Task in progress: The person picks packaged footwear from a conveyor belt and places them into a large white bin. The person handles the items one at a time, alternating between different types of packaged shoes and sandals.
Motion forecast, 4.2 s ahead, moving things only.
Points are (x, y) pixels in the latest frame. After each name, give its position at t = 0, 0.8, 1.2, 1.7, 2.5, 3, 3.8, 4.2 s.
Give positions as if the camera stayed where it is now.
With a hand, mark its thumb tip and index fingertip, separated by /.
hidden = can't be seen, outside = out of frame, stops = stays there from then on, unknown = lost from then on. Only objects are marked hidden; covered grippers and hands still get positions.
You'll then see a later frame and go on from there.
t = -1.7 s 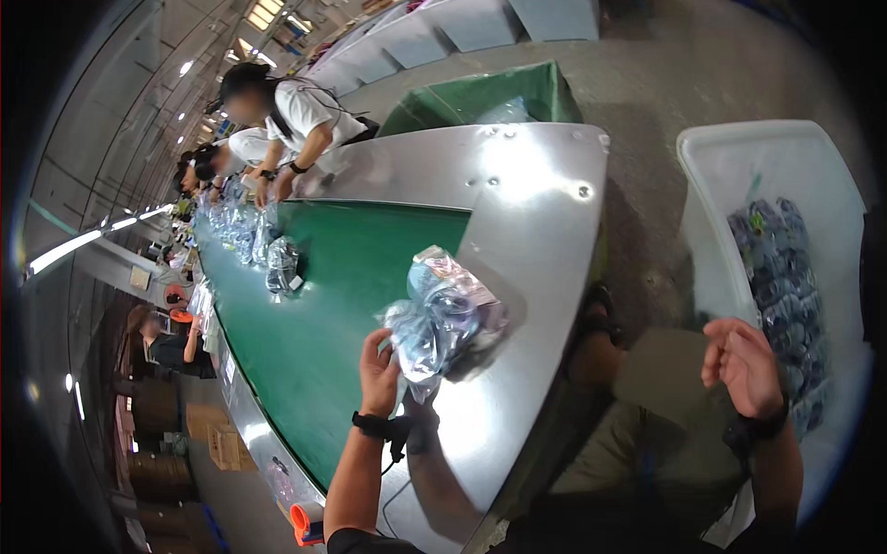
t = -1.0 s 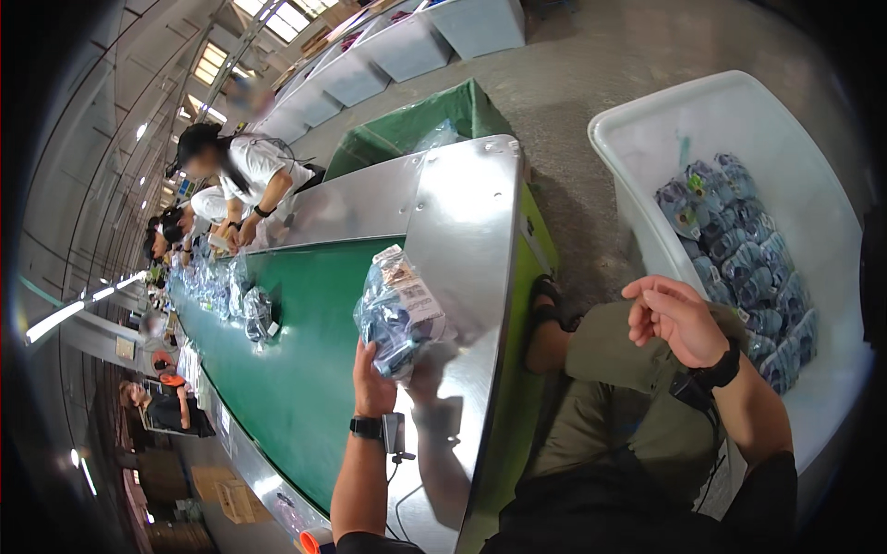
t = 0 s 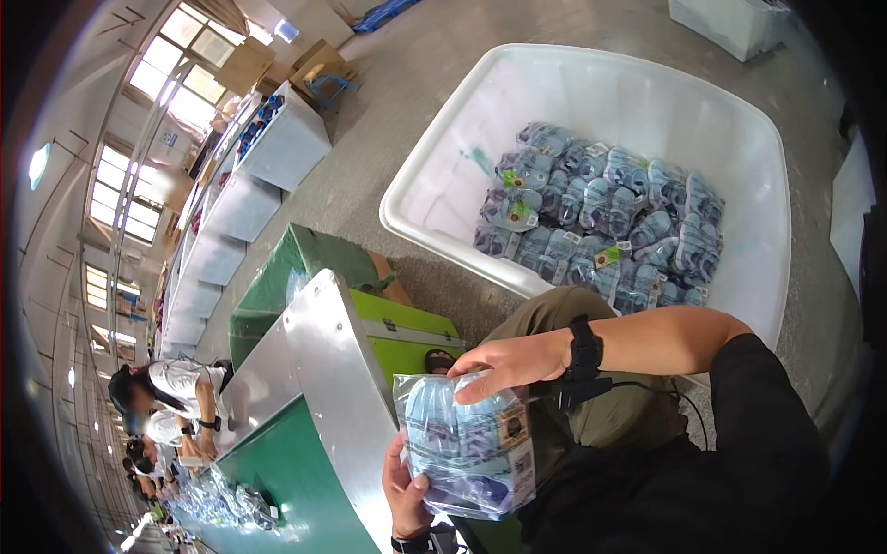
bagged light blue and purple sandals: (464, 443) (602, 196) (574, 221) (553, 256) hidden hidden hidden hidden
left hand: (423, 478)/(408, 431) (373, 463)/(367, 447) (376, 468)/(361, 454) (380, 470)/(372, 455) (393, 459)/(386, 446) (385, 457)/(383, 442) stops
right hand: (454, 399)/(449, 391) (625, 191)/(625, 189) (583, 214)/(587, 214) (566, 236)/(570, 239) (477, 380)/(464, 387) (467, 379)/(462, 388) (437, 459)/(434, 460) (439, 454)/(439, 452)

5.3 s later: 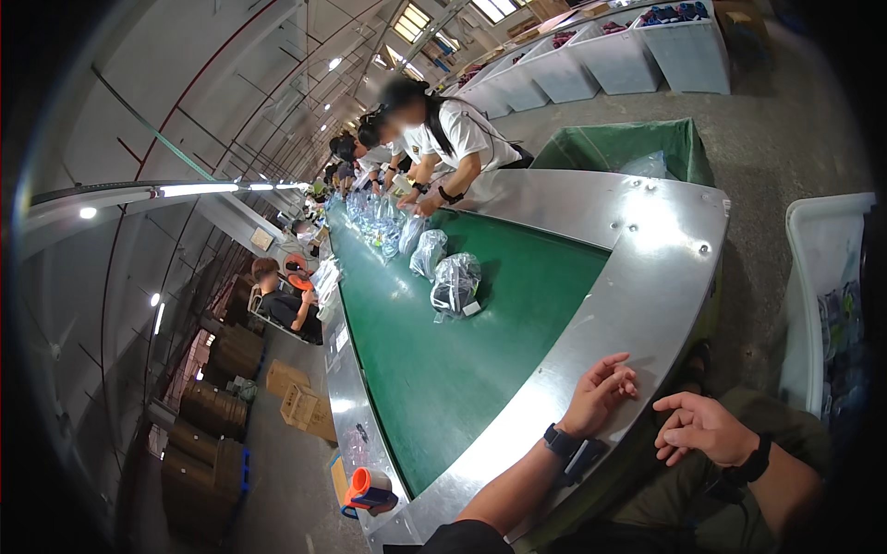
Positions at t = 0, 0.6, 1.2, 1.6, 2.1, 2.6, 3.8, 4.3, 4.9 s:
bagged black and red sneakers: (456, 284) (456, 284) (466, 278) (478, 287) (523, 315) (520, 325) (630, 379) (620, 369) (654, 223)
left hand: (618, 374)/(627, 354) (623, 375)/(632, 356) (468, 290)/(466, 286) (480, 295)/(466, 290) (488, 318)/(516, 321) (475, 323)/(506, 316) (564, 374)/(598, 366) (579, 335)/(612, 333) (626, 328)/(627, 313)
right hand: (671, 433)/(661, 410) (666, 445)/(651, 430) (665, 451)/(656, 435) (665, 450)/(656, 436) (657, 455)/(648, 440) (653, 460)/(648, 441) (675, 409)/(684, 364) (691, 380)/(682, 365) (671, 411)/(666, 395)

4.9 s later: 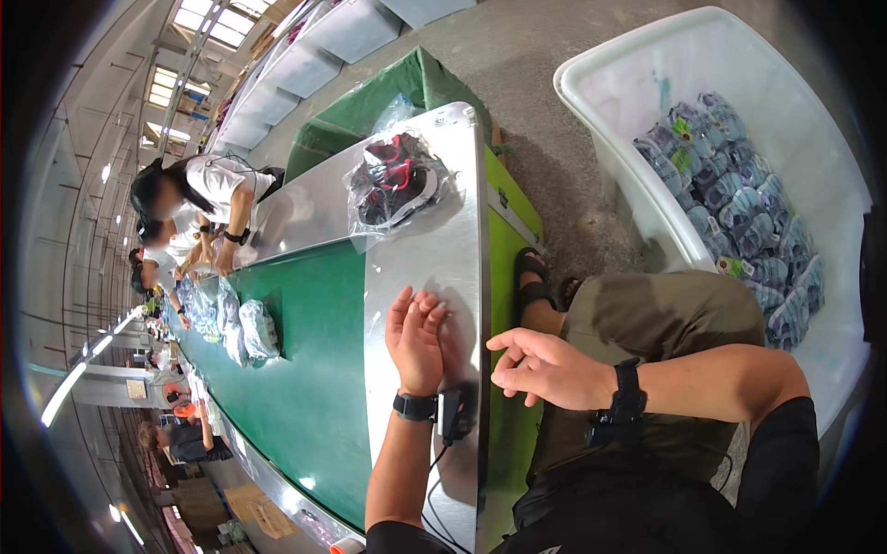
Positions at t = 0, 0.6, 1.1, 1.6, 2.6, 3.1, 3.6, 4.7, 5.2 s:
left hand: (414, 306)/(410, 288) (425, 309)/(429, 289) stops
right hand: (497, 378)/(493, 351) (516, 368)/(507, 354) (523, 363)/(512, 350) unknown

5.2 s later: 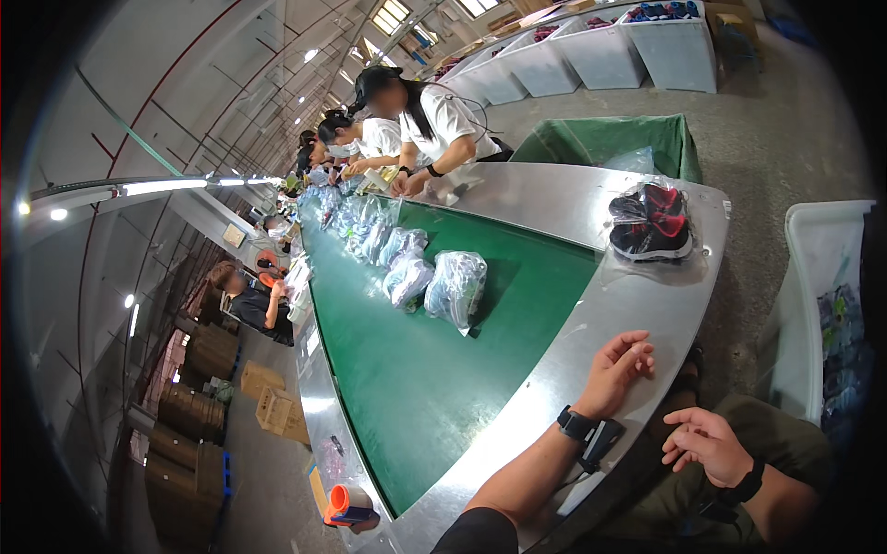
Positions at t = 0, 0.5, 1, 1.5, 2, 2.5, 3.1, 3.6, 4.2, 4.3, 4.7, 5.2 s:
bagged light blue and purple sandals: (456, 288) (456, 288) (456, 288) (456, 288) (456, 288) (456, 288) (497, 294) (506, 298) (581, 374) (588, 377) (626, 375) (734, 502)

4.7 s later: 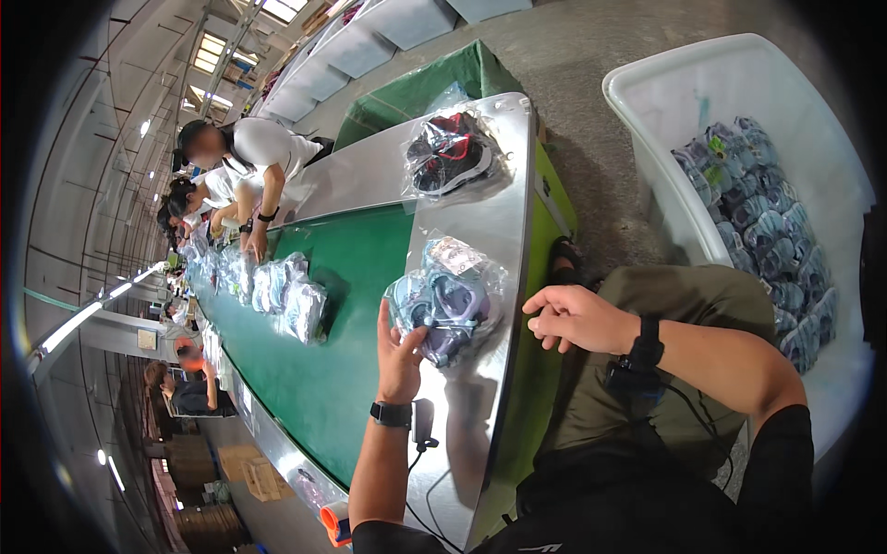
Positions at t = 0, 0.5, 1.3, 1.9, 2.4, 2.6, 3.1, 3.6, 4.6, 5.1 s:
bagged light blue and purple sandals: (446, 303) (575, 387) hidden (757, 224) hidden hidden hidden hidden hidden hidden
bagged light blue and purple sandals: (302, 310) (302, 310) (302, 310) (302, 310) (302, 310) (325, 309) (340, 330) (383, 350) (650, 425) (792, 188)
left hand: (418, 330)/(392, 302) (441, 370)/(476, 354) (568, 302)/(578, 267) (412, 332)/(422, 314) (374, 332)/(363, 323) (330, 323)/(315, 318) (369, 356)/(350, 347) (350, 384)/(362, 372) (570, 356)/(600, 356) (484, 334)/(524, 325)
right hand: (533, 323)/(529, 315) (598, 282)/(574, 315) (816, 274)/(790, 241) (736, 265)/(734, 272) (792, 261)/(787, 259) (804, 260)/(797, 252) (718, 318)/(704, 295) (680, 367)/(660, 339) (706, 381)/(684, 382) (828, 218)/(811, 208)

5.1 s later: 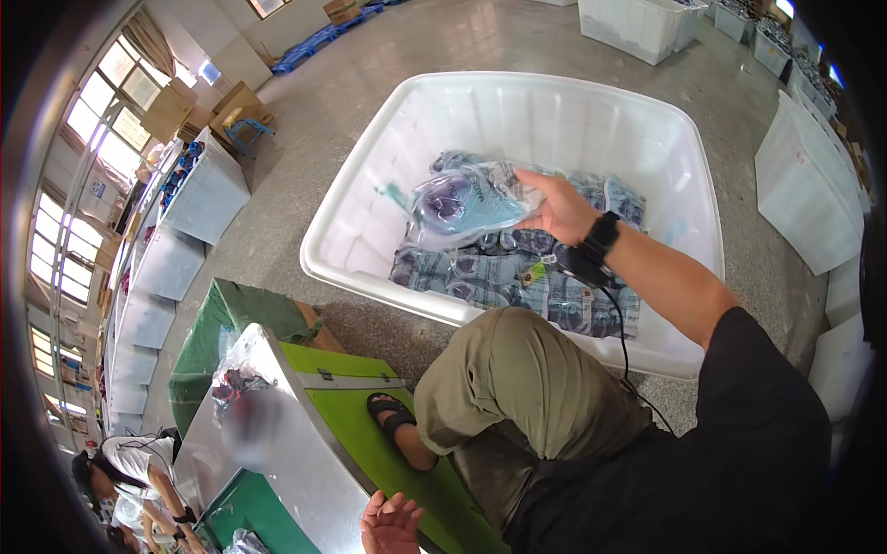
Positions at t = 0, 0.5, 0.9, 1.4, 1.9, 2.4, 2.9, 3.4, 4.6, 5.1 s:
bagged light blue and purple sandals with green tag: outside outside outside (258, 551) outside (304, 540) (297, 526) (310, 530) (483, 170) (480, 208)
left hand: (359, 520)/(380, 491) (348, 543)/(360, 522) (314, 547)/(313, 537) (277, 549)/outside outside outside (285, 549)/(286, 533) outside/(296, 541) (337, 511)/(358, 483) (344, 539)/(352, 523)
right hand: (523, 177)/(508, 186) (537, 246)/(536, 253) (520, 229)/(504, 240) (460, 316)/(454, 330) (466, 327)/(458, 338) (461, 329)/(452, 342) (455, 349)/(441, 362) (438, 373)/(425, 389) (532, 162)/(526, 169) (552, 213)/(548, 223)

